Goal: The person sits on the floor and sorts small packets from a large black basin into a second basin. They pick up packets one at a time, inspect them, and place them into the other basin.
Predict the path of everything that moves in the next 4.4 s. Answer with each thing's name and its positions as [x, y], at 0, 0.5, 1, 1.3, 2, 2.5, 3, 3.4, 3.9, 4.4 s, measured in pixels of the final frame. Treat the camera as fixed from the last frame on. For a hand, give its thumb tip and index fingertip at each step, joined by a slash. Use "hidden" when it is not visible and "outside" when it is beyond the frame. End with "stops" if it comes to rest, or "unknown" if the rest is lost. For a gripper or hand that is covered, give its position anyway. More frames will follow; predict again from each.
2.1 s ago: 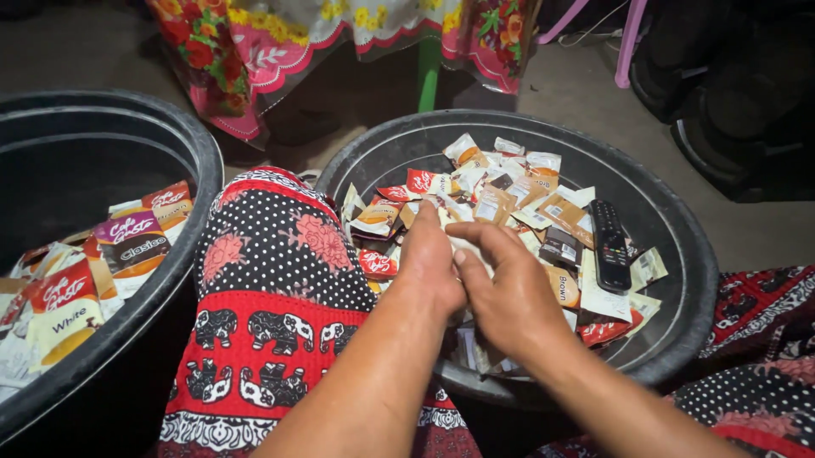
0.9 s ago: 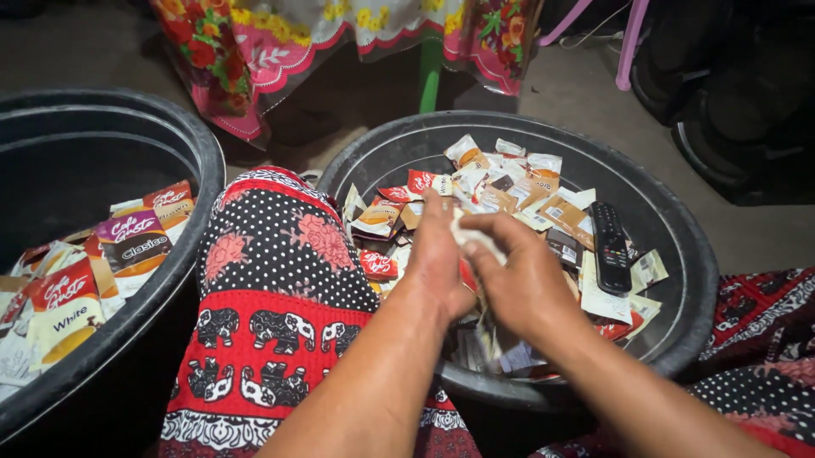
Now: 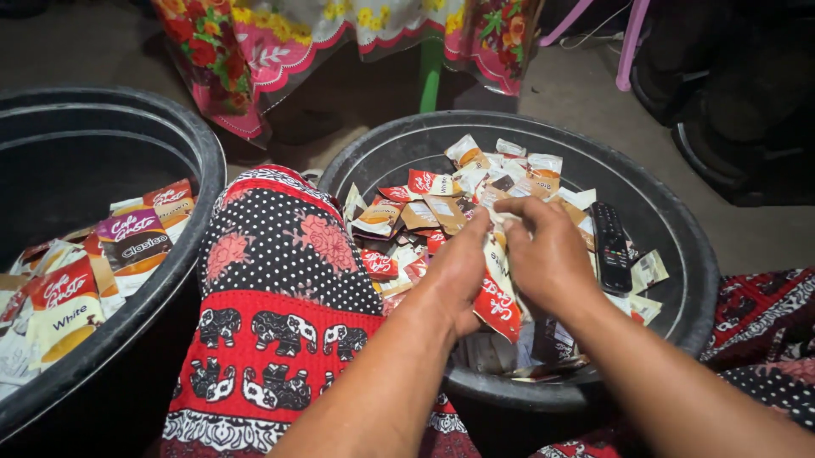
cream and red White coffee sachet: [497, 282] [491, 277] [482, 277] [488, 280] [503, 276] [470, 261] [483, 252] [473, 232] [469, 220] [482, 225]
small white wiping cloth: [507, 226] [502, 230] [486, 241] [505, 235] [528, 228] [492, 252] [522, 307] [474, 251] [472, 254] [484, 240]
left hand: [477, 211]/[514, 229] [475, 214]/[504, 223] [469, 214]/[499, 221] [474, 217]/[503, 225] [494, 223]/[524, 233] [447, 212]/[476, 214] [452, 211]/[460, 208] [441, 202]/[490, 208] [453, 214]/[487, 210] [466, 216]/[498, 214]
right hand: [503, 226]/[498, 211] [498, 231]/[494, 213] [495, 236]/[490, 219] [496, 237]/[502, 214] [513, 222]/[508, 205] [485, 255]/[481, 239] [503, 233]/[489, 234] [482, 251]/[466, 234] [483, 255]/[472, 233] [490, 242]/[483, 220]

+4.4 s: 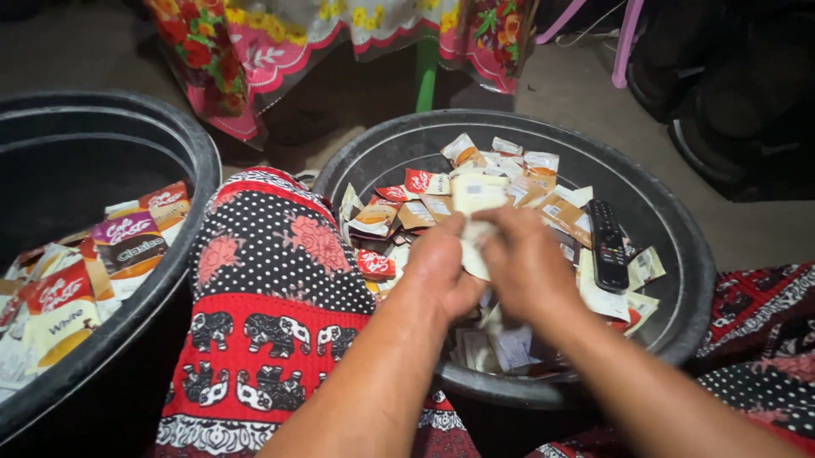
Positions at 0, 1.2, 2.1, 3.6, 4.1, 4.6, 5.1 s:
cream and red White coffee sachet: [478, 223] [483, 263] [497, 274] [465, 247] [354, 230] [176, 261] [86, 281]
small white wiping cloth: [479, 237] [495, 263] [531, 277] [513, 343] stops
left hand: [461, 213]/[494, 211] [477, 222]/[498, 220] [495, 246]/[511, 235] [434, 223]/[452, 211] [292, 198]/[327, 177] [54, 252]/[99, 223] outside
right hand: [485, 240]/[478, 218] [490, 235]/[489, 210] [518, 204]/[508, 210] [472, 230]/[459, 232] [358, 212]/[347, 210] [148, 237]/[151, 244] [70, 274]/[76, 255]

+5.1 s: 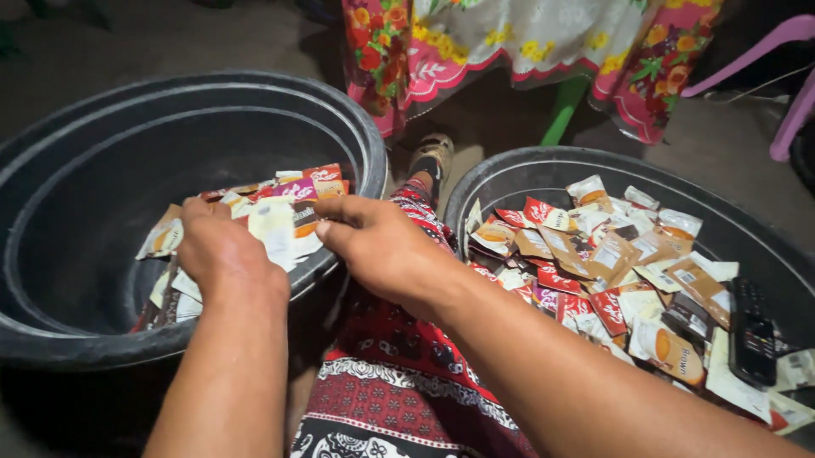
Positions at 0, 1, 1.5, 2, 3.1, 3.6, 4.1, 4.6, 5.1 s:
small white wiping cloth: [674, 403] [674, 403] [674, 403] [666, 386] [730, 314] [812, 309] [754, 298] [738, 311] [737, 313]
red and cream coffee sachet: hidden hidden [621, 313] [625, 314] [713, 337] [697, 321] [686, 330] [635, 278] [664, 268]
left hand: [192, 202]/[217, 193] [513, 211]/[541, 214] [574, 272]/[577, 278] [602, 315]/[583, 316] [693, 269]/[687, 265] [668, 253]/[704, 276] [661, 259]/[692, 279] [609, 240]/[628, 251] [626, 235]/[703, 271]
right hand: [318, 228]/[311, 212] [697, 245]/[633, 248] [650, 315]/[653, 313] [629, 357]/[640, 337] [692, 278]/[670, 278] [706, 278]/[709, 259] [704, 299]/[699, 265] [661, 301]/[656, 279] [676, 298]/[668, 270]

